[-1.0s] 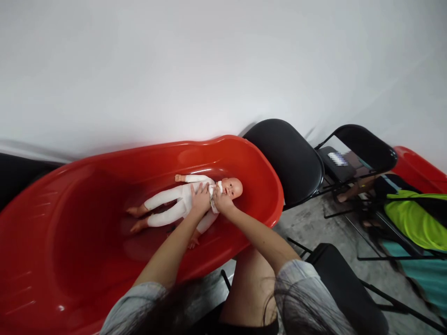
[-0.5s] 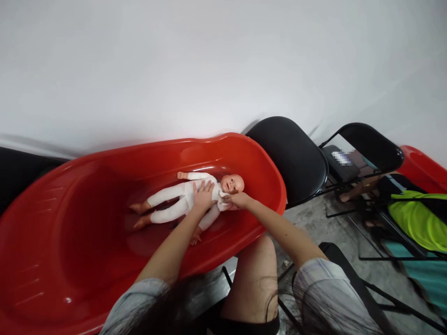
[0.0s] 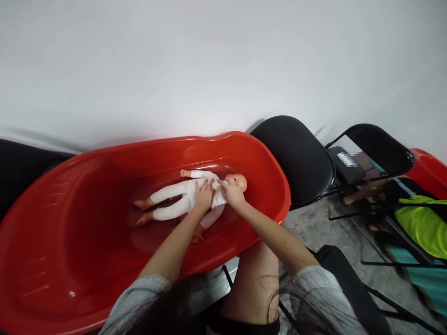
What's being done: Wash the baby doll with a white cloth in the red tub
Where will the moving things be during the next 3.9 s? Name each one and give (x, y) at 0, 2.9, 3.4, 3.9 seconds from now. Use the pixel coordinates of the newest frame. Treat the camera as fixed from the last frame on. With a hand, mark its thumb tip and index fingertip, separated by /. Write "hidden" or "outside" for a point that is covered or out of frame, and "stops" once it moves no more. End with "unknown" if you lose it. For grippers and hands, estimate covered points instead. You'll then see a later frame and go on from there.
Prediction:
baby doll with white body: (198, 195) (207, 196) stops
white washcloth: (219, 190) (215, 183) (187, 192) (185, 189)
left hand: (216, 196)/(216, 183) (191, 211)/(179, 188) (189, 210)/(181, 190) (191, 209)/(181, 192)
right hand: (222, 188)/(217, 181) (219, 184)/(224, 175) (194, 190)/(186, 185) (188, 193)/(182, 187)

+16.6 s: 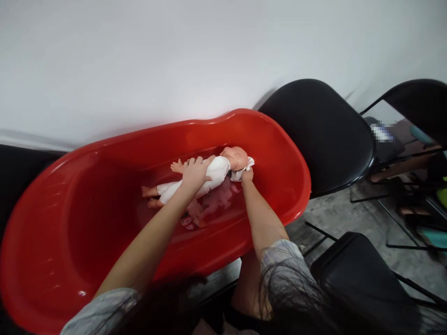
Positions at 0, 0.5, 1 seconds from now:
left hand: (210, 178)/(212, 157) (212, 178)/(213, 157) (204, 179)/(201, 156)

